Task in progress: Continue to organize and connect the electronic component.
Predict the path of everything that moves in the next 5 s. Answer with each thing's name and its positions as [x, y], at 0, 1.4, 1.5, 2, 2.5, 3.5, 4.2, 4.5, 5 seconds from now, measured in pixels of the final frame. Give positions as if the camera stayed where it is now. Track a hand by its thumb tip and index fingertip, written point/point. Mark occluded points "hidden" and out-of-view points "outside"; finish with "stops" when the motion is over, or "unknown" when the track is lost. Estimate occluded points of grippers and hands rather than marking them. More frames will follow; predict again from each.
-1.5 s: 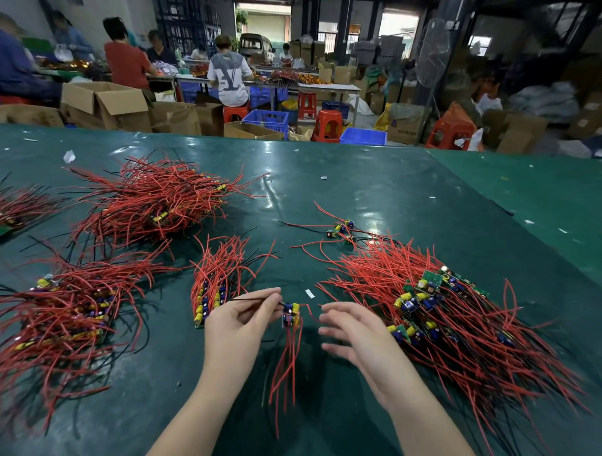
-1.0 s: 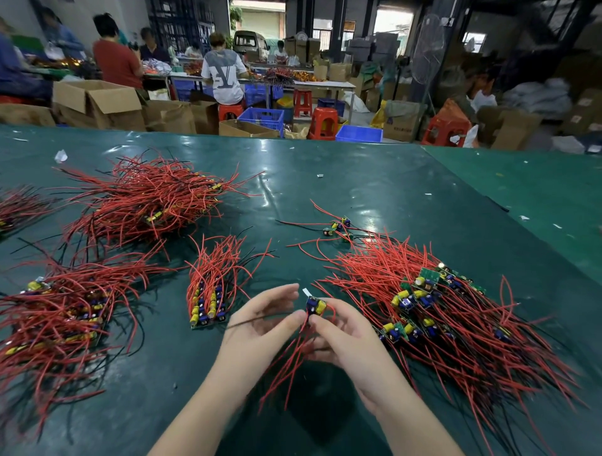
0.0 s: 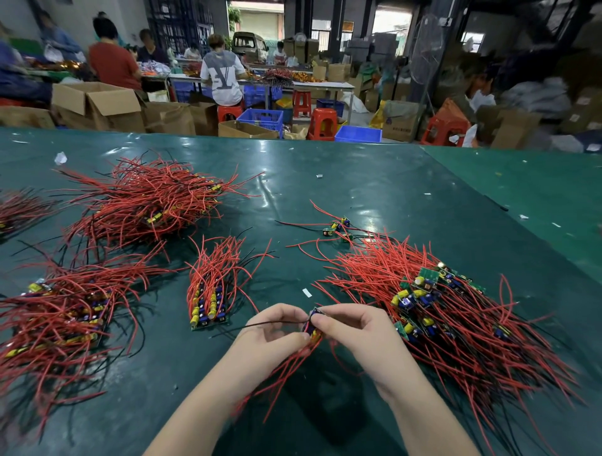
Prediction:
small circuit board with red and black wires: [315, 322] [314, 315] [313, 315] [338, 295] [329, 303] [314, 311] [301, 311] [311, 306] [307, 313]
small circuit board with red and black wires: [309, 326] [309, 317] [308, 318] [268, 295] [255, 290] [229, 279] stops
left hand: [305, 340]/[311, 322] [312, 329]/[316, 331] [312, 326]/[315, 332] [268, 301]/[276, 299] [258, 297]/[260, 274] [302, 311]/[305, 312] [282, 300]/[290, 296] [295, 316]/[301, 298] [293, 310]/[290, 295]
right hand: [312, 321]/[309, 319] [319, 317]/[306, 317] [317, 315]/[303, 319] [340, 293]/[335, 293] [330, 304]/[329, 303] [304, 320]/[312, 311] [304, 317]/[304, 307] [316, 307]/[313, 301] [311, 314]/[303, 314]

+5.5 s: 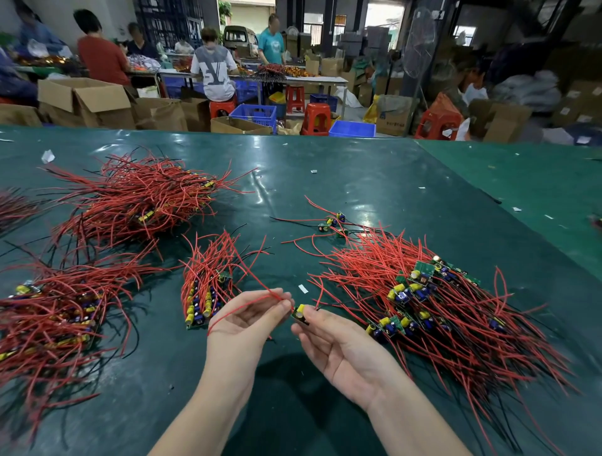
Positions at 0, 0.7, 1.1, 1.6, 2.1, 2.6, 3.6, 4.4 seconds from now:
small circuit board with red and black wires: [300, 313] [299, 313] [302, 315] [303, 318] [300, 321] [298, 323] [301, 326] [301, 321]
left hand: [289, 312]/[283, 295] [281, 302]/[285, 293] [274, 296]/[279, 290] [270, 296]/[281, 283] [265, 299]/[268, 290] [252, 293]/[257, 279] [226, 285]/[228, 273] [224, 283]/[226, 275]
right hand: [302, 316]/[296, 312] [299, 320]/[294, 310] [294, 325]/[293, 311] [295, 327]/[296, 313] [295, 327]/[294, 317] [291, 331]/[291, 320] [292, 336]/[293, 326] [304, 329]/[296, 318]

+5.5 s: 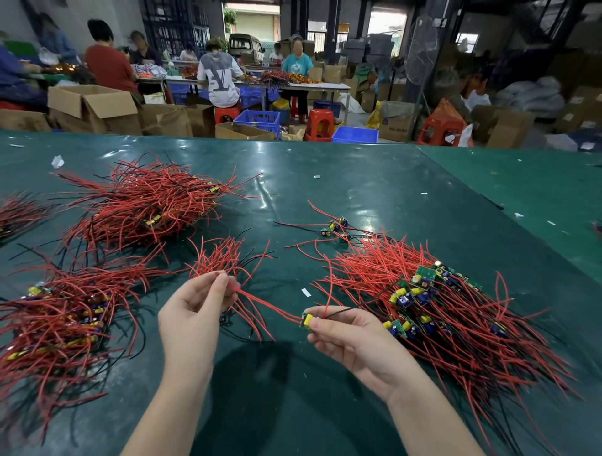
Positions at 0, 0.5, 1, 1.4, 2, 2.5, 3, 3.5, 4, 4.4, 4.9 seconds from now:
left hand: [221, 279]/[224, 275] [250, 286]/[267, 279] [231, 281]/[235, 271] [228, 289]/[221, 281] [223, 285]/[219, 278] [221, 284]/[218, 279] [213, 281]/[215, 278] [249, 285]/[241, 269] [277, 304]/[280, 298] stops
right hand: [310, 328]/[304, 319] [304, 325]/[304, 315] [306, 327]/[301, 319] [296, 332]/[294, 325] [293, 328]/[294, 323] [299, 326]/[295, 322] [301, 329]/[296, 323] [297, 329]/[298, 319] [299, 324]/[302, 307] stops

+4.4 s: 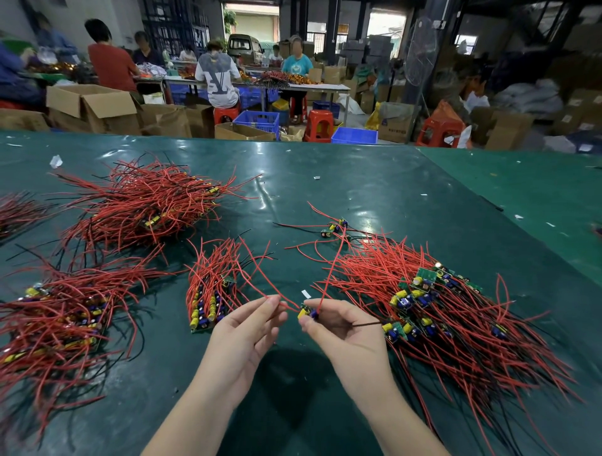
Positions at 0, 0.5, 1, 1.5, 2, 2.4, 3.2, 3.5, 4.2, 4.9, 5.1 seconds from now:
left hand: [274, 302]/[282, 298] [275, 301]/[282, 297] [276, 300]/[288, 298] [230, 287]/[239, 281] [305, 323]/[305, 309] [300, 319]/[304, 310] [296, 321]/[304, 311] [295, 319]/[304, 311] [296, 319]/[306, 311] [300, 317]/[309, 312] [294, 314]/[304, 307]
right hand: [298, 324]/[301, 307] [301, 321]/[302, 308] [303, 320]/[303, 308] [305, 317]/[301, 314] [312, 311]/[308, 307] [306, 315]/[301, 310] [312, 309]/[312, 306] [313, 314]/[311, 309] [324, 311]/[321, 301] [332, 306]/[336, 296] [345, 295]/[335, 293]

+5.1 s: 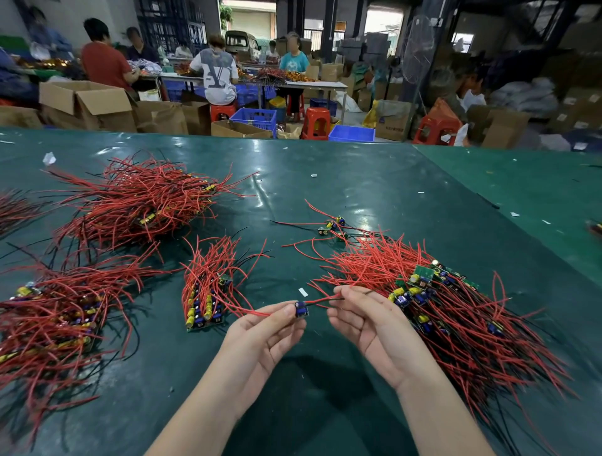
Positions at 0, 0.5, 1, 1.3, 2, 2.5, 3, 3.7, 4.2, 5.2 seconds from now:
small circuit board with red and black wires: [299, 308] [295, 308] [303, 316] [296, 311] [282, 300] [276, 297] [277, 300] [304, 302] [420, 267] [419, 273]
left hand: [291, 313]/[301, 307] [287, 311]/[296, 307] [298, 320]/[305, 315] [287, 314]/[295, 308] [273, 306]/[283, 298] [271, 303]/[271, 291] [268, 305]/[277, 297] [296, 308]/[303, 293] [293, 322]/[311, 306] [261, 298]/[275, 304]
right hand: [342, 294]/[332, 292] [348, 293]/[351, 286] [345, 295]/[347, 293] [356, 286]/[355, 278] [363, 289]/[359, 283] [369, 279]/[365, 279] [373, 279]/[367, 284] [302, 313]/[299, 307] [404, 280]/[411, 270] [424, 273]/[420, 269]

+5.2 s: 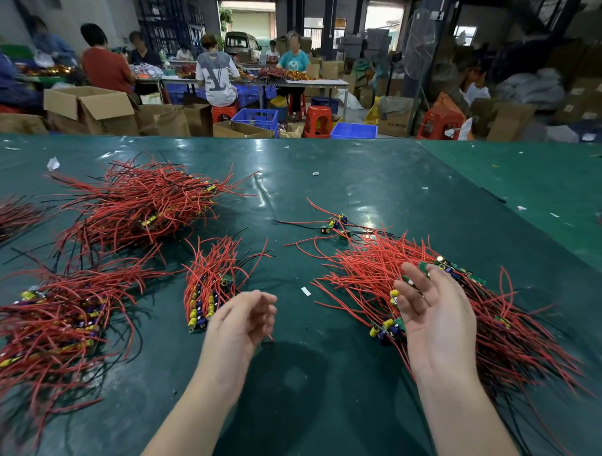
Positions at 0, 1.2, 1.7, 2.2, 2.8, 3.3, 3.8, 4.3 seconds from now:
small circuit board with red and black wires: [227, 281] [266, 313] [281, 308] [310, 323] [304, 323] [298, 338] [298, 343] [307, 333]
left hand: [263, 297]/[277, 303] [250, 307]/[236, 310] [274, 317]/[273, 324] [301, 329]/[303, 332] [288, 314]/[276, 309] [292, 330]/[296, 318] [287, 335]/[296, 325] [283, 317]/[292, 318]
right hand: [428, 268]/[425, 264] [355, 284]/[353, 285] [333, 299]/[328, 300] [309, 312]/[304, 318] [303, 323]/[296, 320] [297, 337]/[295, 337] [297, 342]/[295, 341] [305, 329]/[302, 332]

